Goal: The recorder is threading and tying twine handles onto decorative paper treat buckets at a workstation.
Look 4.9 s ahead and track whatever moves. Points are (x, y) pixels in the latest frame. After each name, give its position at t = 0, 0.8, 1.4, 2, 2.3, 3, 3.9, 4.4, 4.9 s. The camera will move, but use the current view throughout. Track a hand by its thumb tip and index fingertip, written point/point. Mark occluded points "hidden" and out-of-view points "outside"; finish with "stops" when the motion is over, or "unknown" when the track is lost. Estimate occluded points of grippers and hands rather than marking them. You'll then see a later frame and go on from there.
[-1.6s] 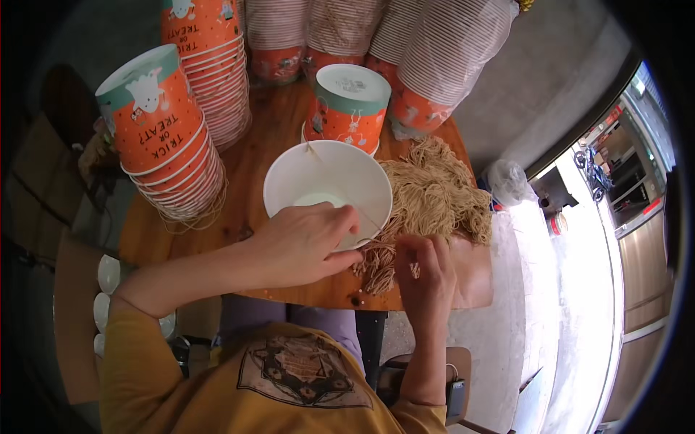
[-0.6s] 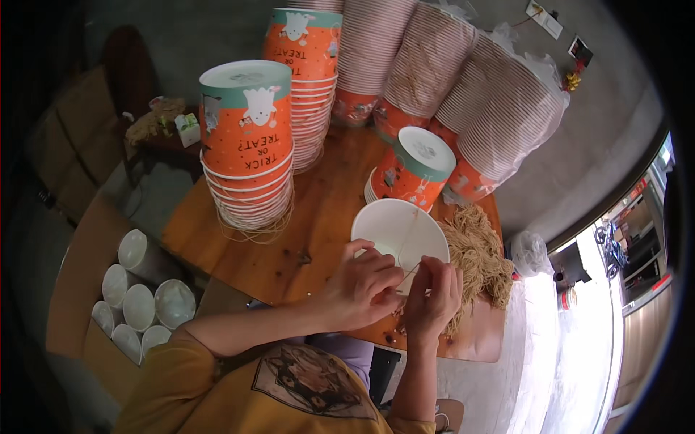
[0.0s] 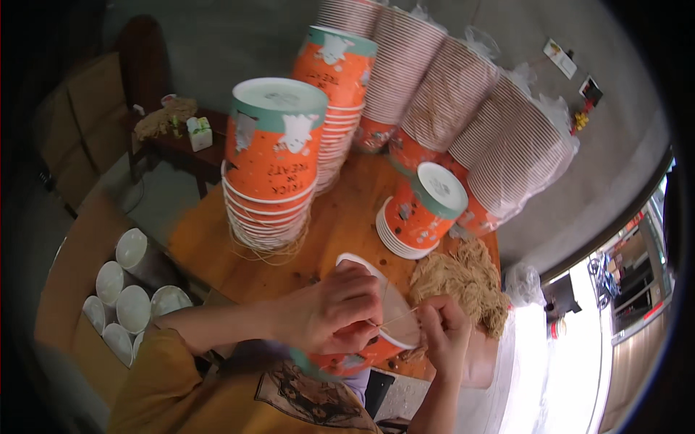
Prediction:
orange paper treat bucket with twine handle: (362, 323) (268, 140) stops
orange paper treat bucket: (426, 206) (426, 206) (425, 206) (436, 193) (445, 191) (503, 173) (567, 281) (481, 292) (414, 275)
orange paper treat bucket: hidden hidden hidden hidden (424, 225) (450, 172) (491, 243) (478, 235) (478, 235)
left hand: (366, 326)/(369, 322) (197, 176)/(206, 169) (341, 260)/(345, 252) (398, 220)/(385, 209) (394, 219)/(380, 205) (432, 190)/(429, 193) (470, 221)/(471, 216) (450, 307)/(451, 295) (378, 306)/(386, 296)
right hand: (416, 314)/(416, 312) (322, 170)/(317, 191) (437, 198)/(444, 194) (460, 187)/(464, 186) (470, 183)/(475, 181) (535, 196)/(541, 196) (579, 328)/(578, 325) (506, 332)/(502, 331) (452, 314)/(448, 316)

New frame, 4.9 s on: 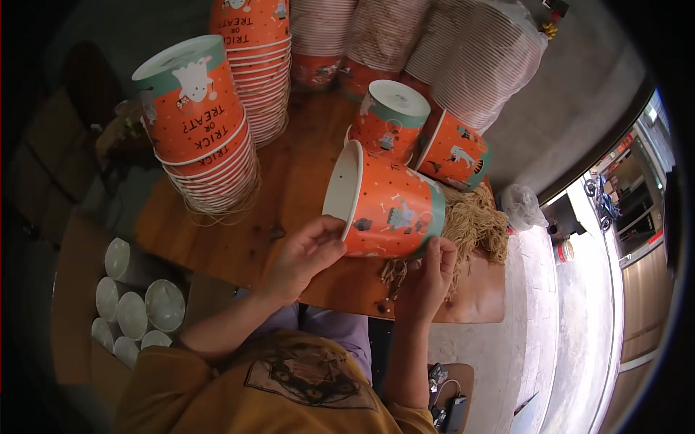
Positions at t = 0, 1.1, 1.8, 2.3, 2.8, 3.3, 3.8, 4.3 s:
orange paper treat bucket: (383, 202) (352, 197) (346, 201) stops
strand of tan twine: hidden hidden hidden (392, 264) (344, 286) (341, 280) (346, 280) (331, 286)
left hand: (340, 243)/(349, 231) (341, 240)/(340, 229) (367, 284)/(385, 273) (370, 296)/(376, 296) (330, 297)/(329, 285) (320, 290)/(327, 279) (331, 287)/(339, 274) (319, 286)/(319, 279)
right hand: (438, 241)/(434, 244) (374, 270)/(378, 258) (455, 253)/(454, 244) (408, 283)/(404, 263) (335, 297)/(342, 281) (346, 284)/(344, 284) (345, 285)/(343, 285) (333, 289)/(335, 289)

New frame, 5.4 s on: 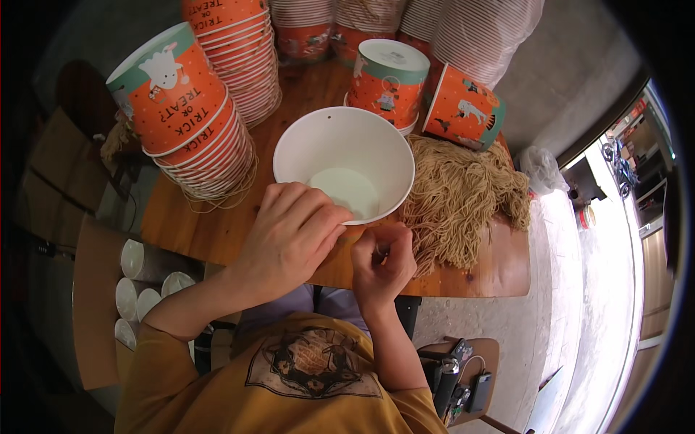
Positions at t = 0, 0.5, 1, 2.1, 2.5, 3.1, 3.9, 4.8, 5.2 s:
orange paper treat bucket: hidden (346, 172) (339, 175) (317, 151) stops
strand of tan twine: (363, 230) (367, 231) (372, 220) (376, 194) (388, 199) (399, 193) (394, 199) (392, 199) (387, 197)
right hand: (364, 233)/(372, 240) (365, 230)/(376, 238) (364, 228)/(377, 235) (381, 197)/(376, 202) (395, 215)/(394, 209) (421, 174)/(408, 163) (391, 213)/(400, 214) (402, 206)/(411, 198) (390, 208)/(402, 200)

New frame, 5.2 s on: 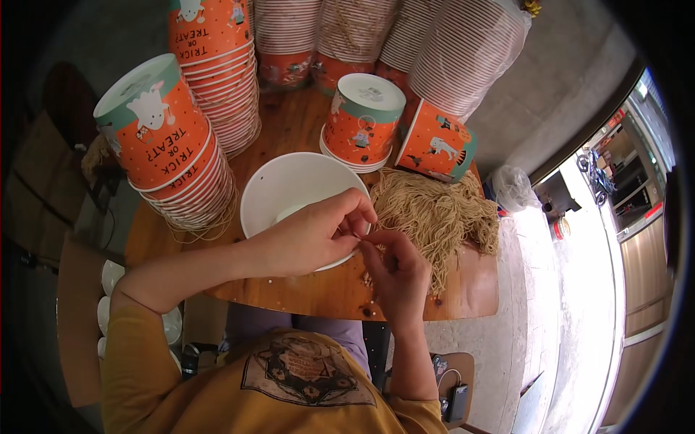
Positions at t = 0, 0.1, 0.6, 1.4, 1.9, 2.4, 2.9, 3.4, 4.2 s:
strand of tan twine: (359, 238) (357, 239) (354, 242) (348, 241) (348, 238) (345, 239) (344, 238) (343, 238) (357, 238)
left hand: (353, 244)/(369, 224) (352, 247)/(367, 226) (348, 244)/(350, 231) (340, 240)/(339, 231) (339, 242)/(343, 230) (339, 239)/(335, 229) (338, 238)/(336, 230) (337, 236)/(333, 228) (351, 243)/(358, 216)
right hand: (362, 247)/(373, 239) (362, 247)/(371, 242) (358, 248)/(368, 244) (351, 250)/(359, 246) (353, 245)/(358, 245) (349, 249)/(357, 245) (347, 250)/(356, 245) (346, 249)/(356, 246) (362, 242)/(367, 241)

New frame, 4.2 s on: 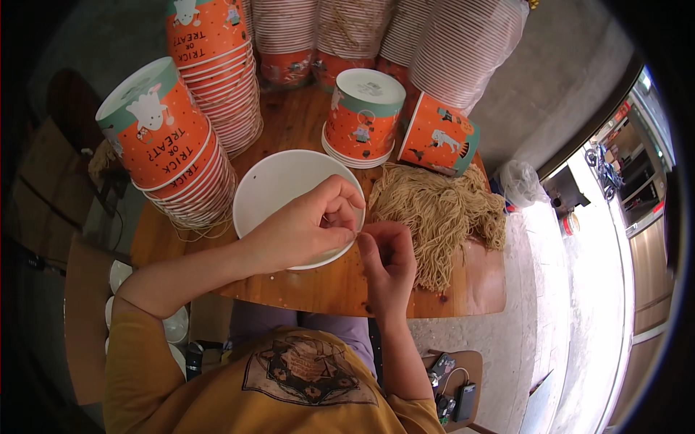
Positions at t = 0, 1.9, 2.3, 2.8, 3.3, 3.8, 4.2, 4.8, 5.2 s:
orange paper treat bucket: (299, 207) (299, 207) (299, 207) (299, 207) (299, 207) (300, 203) (325, 218) (333, 224) (323, 222)
strand of tan twine: (357, 232) (362, 241) (361, 244) (365, 245) (361, 249) (362, 253) (342, 245) (321, 222) (312, 230)
left hand: (350, 237)/(357, 210) (347, 239)/(350, 231) (349, 252)/(344, 242) (343, 236)/(340, 230) (344, 238)/(343, 231) (339, 247)/(336, 231) (284, 261)/(296, 256) (309, 240)/(307, 230) (288, 248)/(287, 239)
right hand: (362, 237)/(368, 235) (370, 244)/(375, 239) (370, 246)/(373, 241) (382, 252)/(384, 251) (367, 260)/(378, 245) (378, 267)/(383, 260) (359, 233)/(362, 227) (329, 217)/(339, 220) (336, 210)/(346, 216)

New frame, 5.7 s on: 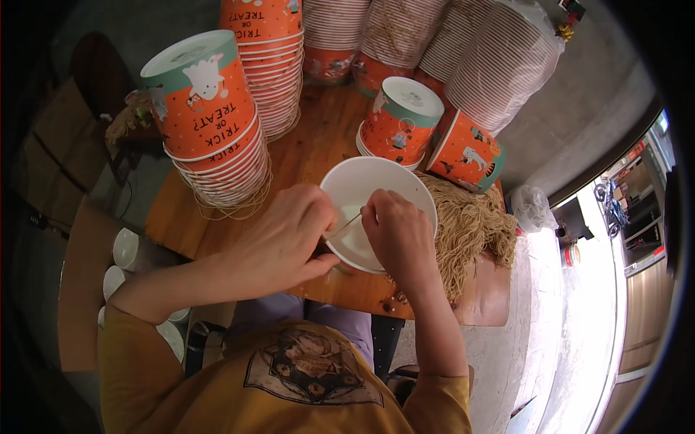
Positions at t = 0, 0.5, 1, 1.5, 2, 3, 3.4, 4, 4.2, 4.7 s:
orange paper treat bucket: (377, 213) (376, 215) (376, 214) (376, 213) (377, 214) (376, 212) (380, 213) (368, 216) (356, 224) (365, 192)
strand of tan twine: (346, 225) (354, 225) (336, 247) (335, 244) (340, 225) (344, 212) (346, 208) (369, 190) (384, 193) (388, 194)
left hand: (328, 255)/(331, 227) (326, 250)/(335, 241) (325, 250)/(329, 232) (325, 249)/(330, 233) (329, 255)/(335, 243) (324, 256)/(337, 246) (333, 244)/(336, 226) (313, 192)/(317, 183) (320, 175)/(324, 168) (396, 259)/(403, 214)
right hand: (370, 207)/(380, 214) (367, 209)/(375, 213) (349, 246)/(352, 245) (346, 248)/(351, 248) (349, 224)/(348, 227) (366, 207)/(360, 203) (369, 201)/(364, 199) (425, 187)/(411, 189) (470, 205)/(457, 196) (470, 226)/(464, 212)

